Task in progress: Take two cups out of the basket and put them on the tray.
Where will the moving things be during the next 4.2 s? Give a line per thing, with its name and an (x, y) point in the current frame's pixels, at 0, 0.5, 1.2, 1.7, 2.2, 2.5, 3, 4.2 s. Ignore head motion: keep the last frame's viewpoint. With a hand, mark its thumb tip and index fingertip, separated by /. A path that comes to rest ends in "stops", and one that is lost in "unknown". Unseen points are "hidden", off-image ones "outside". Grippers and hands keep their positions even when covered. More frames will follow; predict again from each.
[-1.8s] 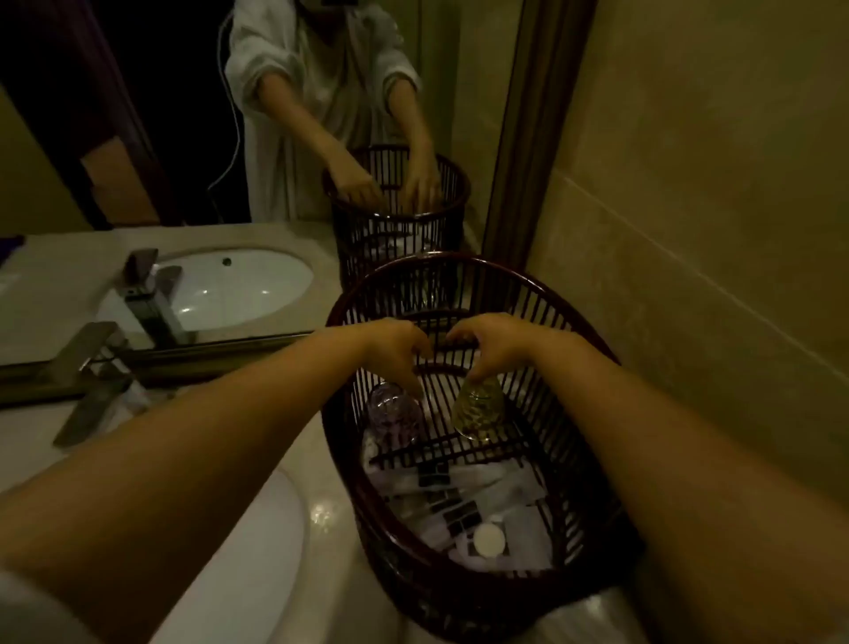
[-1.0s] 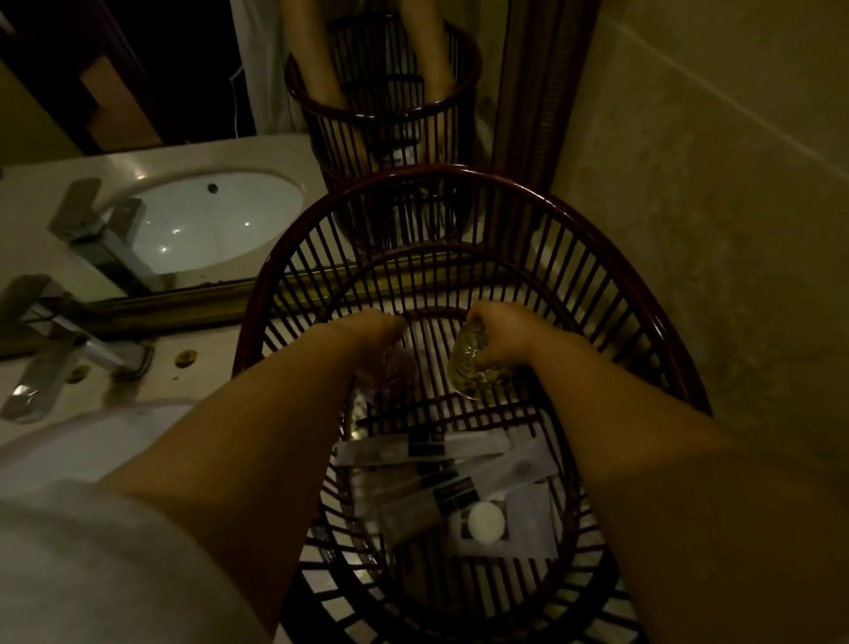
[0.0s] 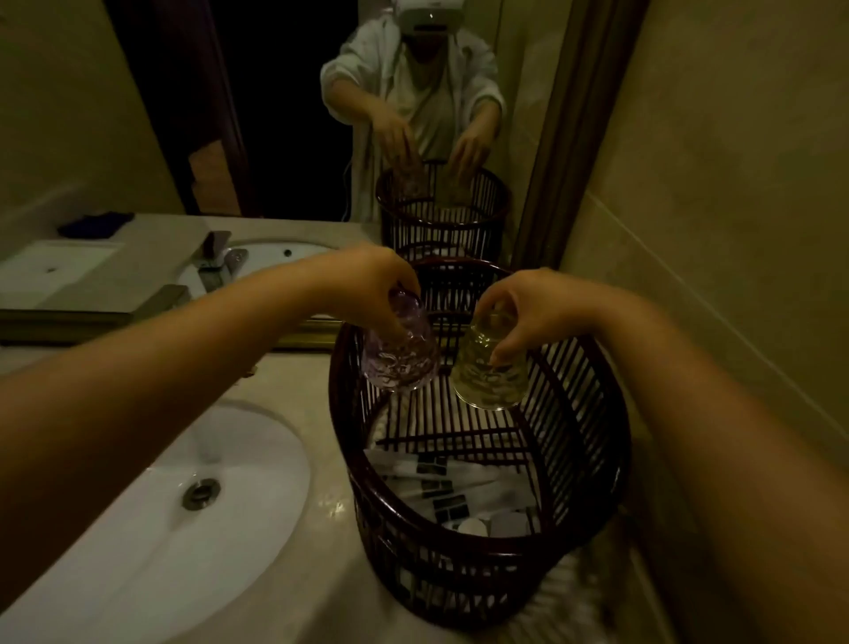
purple cup: (401, 345) (215, 360) outside outside outside outside outside outside
yellow cup: (491, 361) (325, 360) outside outside outside outside outside outside
left hand: (408, 337)/(420, 291) (200, 359)/(226, 271) outside outside outside outside outside outside
right hand: (487, 360)/(470, 316) (325, 358)/(309, 268) outside outside outside outside outside outside

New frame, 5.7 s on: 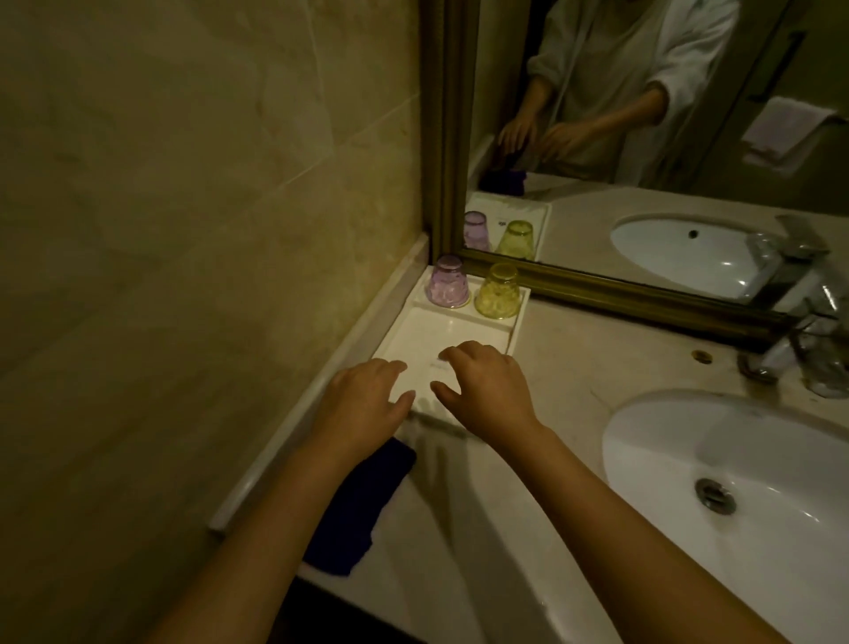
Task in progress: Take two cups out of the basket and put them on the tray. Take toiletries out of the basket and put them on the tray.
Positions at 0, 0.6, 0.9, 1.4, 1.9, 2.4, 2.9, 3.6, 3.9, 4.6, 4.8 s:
left hand: (414, 391)/(406, 359) (557, 512)/(548, 457) outside/(785, 572) outside outside outside outside outside outside outside outside
right hand: (432, 382)/(442, 354) (598, 521)/(611, 476) outside outside outside outside outside outside outside outside outside

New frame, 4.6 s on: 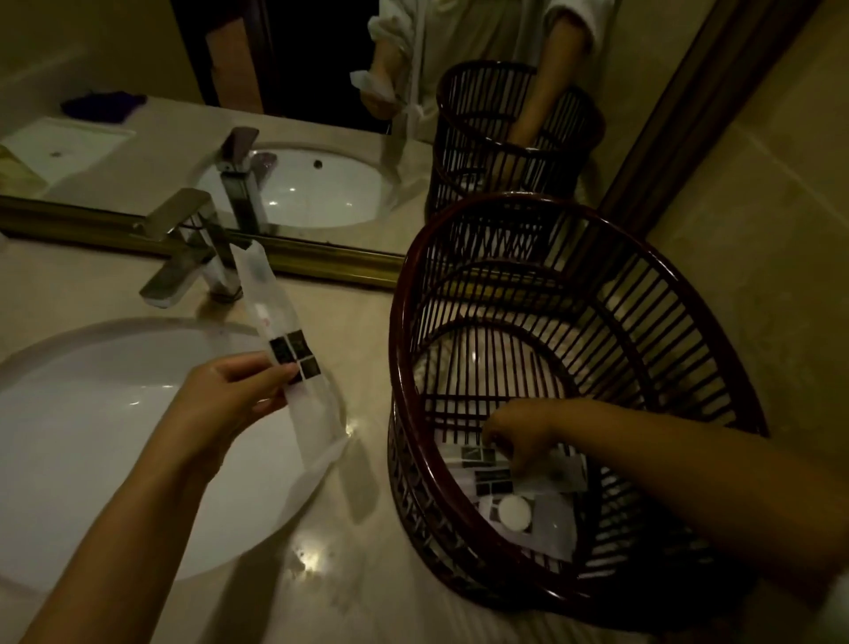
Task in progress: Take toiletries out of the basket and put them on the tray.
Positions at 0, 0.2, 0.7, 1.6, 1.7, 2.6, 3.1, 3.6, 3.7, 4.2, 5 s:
long toothbrush packet: (295, 356) (310, 357) (302, 360) (321, 385) (318, 389) (269, 384) (270, 385) (270, 400) (277, 394) (280, 425) outside
long toothbrush packet: (494, 482) (490, 480) (499, 459) (226, 371) (216, 378) (250, 352) (249, 352) (250, 369) (254, 362) (220, 443) hidden
long comb packet: (478, 457) (475, 456) (494, 441) (288, 316) (280, 317) (259, 326) (258, 331) (261, 344) (267, 336) (258, 371) outside
small round white soap: (515, 513) (515, 513) (515, 513) (515, 513) (515, 513) (515, 513) (506, 515) (487, 478) (489, 416) (331, 320) outside
small rectangular white sachet: (533, 522) (533, 522) (533, 522) (533, 522) (533, 522) (533, 522) (522, 513) (503, 478) (503, 417) (353, 352) outside
left hand: (293, 366)/(306, 362) (306, 365)/(318, 357) (302, 371)/(309, 363) (307, 366)/(319, 343) (305, 364)/(312, 342) (259, 370)/(269, 360) (256, 372)/(265, 359) (262, 386)/(269, 367) (268, 383)/(276, 362) (270, 425)/(267, 401) outside
right hand: (508, 473)/(486, 447) (501, 489)/(484, 457) (506, 438)/(501, 441) (318, 336)/(310, 320) (308, 341)/(305, 328) (520, 512)/(525, 489) (502, 516)/(504, 490) (490, 457)/(474, 447) (490, 405)/(476, 394) (356, 322)/(325, 291) outside

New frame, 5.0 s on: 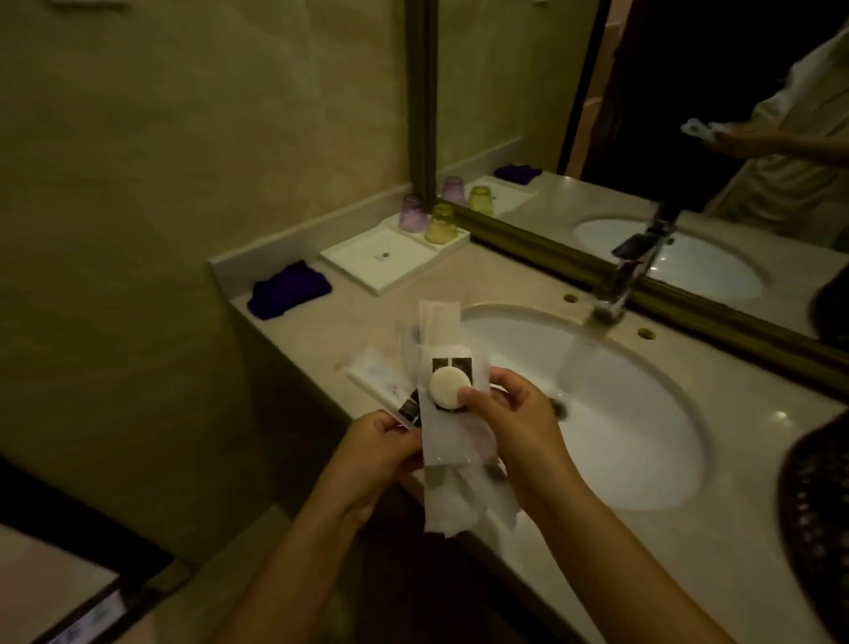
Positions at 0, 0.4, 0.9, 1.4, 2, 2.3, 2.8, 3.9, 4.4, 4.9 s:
long toothbrush packet: (431, 445) (319, 399) (288, 299) (315, 263) (353, 261) (350, 255) (353, 251) (357, 254) (343, 262) (342, 262)
long toothbrush packet: (414, 409) (304, 374) (283, 279) (312, 248) (351, 247) (344, 243) (346, 241) (352, 244) (339, 253) (338, 254)
long comb packet: (442, 378) (330, 355) (307, 274) (332, 246) (367, 247) (360, 243) (362, 239) (367, 241) (351, 251) (350, 252)
small round white soap: (450, 388) (338, 372) (300, 279) (329, 248) (375, 248) (421, 246) stops
small rectangular white sachet: (454, 404) (328, 372) (292, 268) (316, 240) (359, 241) (355, 234) (356, 227) (362, 232) (379, 247) (375, 252)
left hand: (434, 422)/(435, 417) (314, 376)/(332, 378) (296, 300)/(300, 287) (320, 264)/(327, 256) (353, 261)/(361, 257) (350, 258)/(356, 252) (354, 254)/(362, 255) (357, 253)/(366, 254) (339, 263)/(344, 261) (340, 270)/(345, 260)
right hand: (447, 391)/(454, 378) (341, 371)/(345, 359) (306, 282)/(309, 269) (330, 250)/(337, 235) (374, 248)/(379, 244) (422, 245)/(425, 241) (418, 246)/(425, 240) (376, 257)/(375, 249) (397, 249)/(388, 254) (379, 272)/(388, 254)

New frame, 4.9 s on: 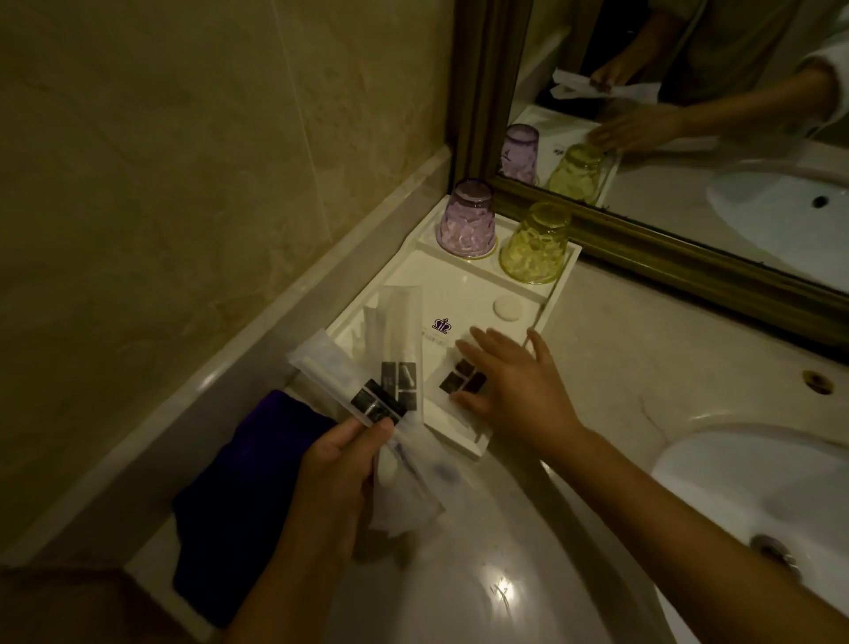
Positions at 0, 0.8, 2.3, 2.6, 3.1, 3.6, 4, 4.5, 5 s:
long toothbrush packet: (387, 414) (395, 408) (327, 411) (324, 415) (334, 402) (350, 402) (343, 409) (344, 409) (380, 385)
long toothbrush packet: (378, 404) (392, 409) (414, 311) (388, 298) stops
long comb packet: (399, 382) (407, 386) (335, 390) (334, 391) (346, 382) (419, 330) (412, 305) stops
small rectangular white sachet: (466, 381) (459, 399) stops
left hand: (383, 426)/(401, 419) (399, 434)/(412, 422) (338, 441)/(336, 417) (339, 442)/(332, 413) (353, 431)/(346, 404) (336, 414)/(342, 407) (325, 420)/(331, 410) (325, 420)/(329, 408) (365, 390)/(365, 377)
right hand: (454, 391)/(457, 337) (406, 426)/(409, 404) (386, 342)/(417, 281) (358, 331)/(394, 272) (368, 342)/(375, 351) (419, 342)/(424, 342) (414, 315)/(421, 309) (387, 335)/(412, 301) (384, 361)/(382, 354)

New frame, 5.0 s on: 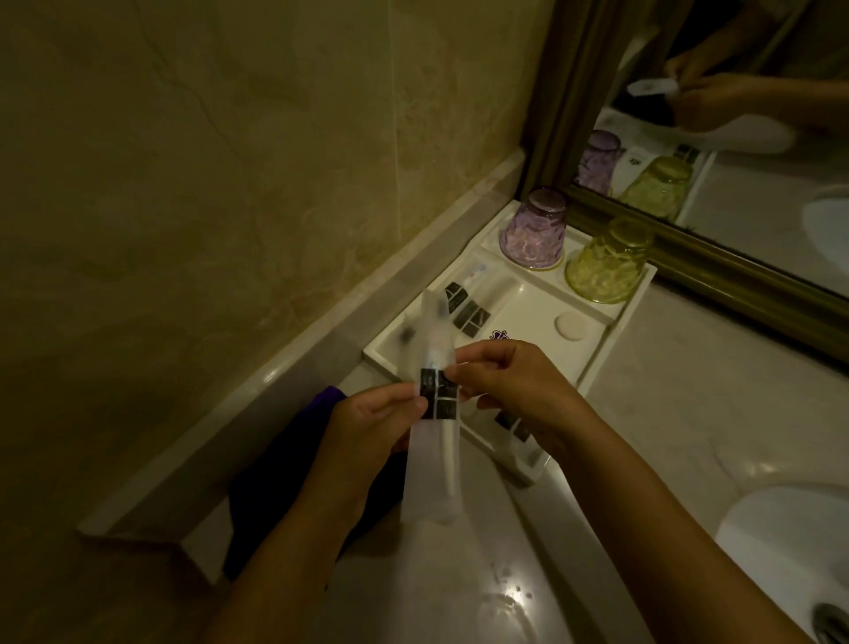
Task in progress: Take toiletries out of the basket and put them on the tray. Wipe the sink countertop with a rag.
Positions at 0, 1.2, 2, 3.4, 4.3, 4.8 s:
long toothbrush packet: (438, 394) (493, 340) stops
dark purple rag: (292, 478) (292, 478) (318, 501) hidden hidden hidden
left hand: (423, 399)/(427, 387) (466, 426)/(475, 363) (329, 498)/(337, 431) outside outside outside
right hand: (445, 372)/(445, 365) (486, 341)/(504, 294) (331, 497)/(371, 432) outside outside outside

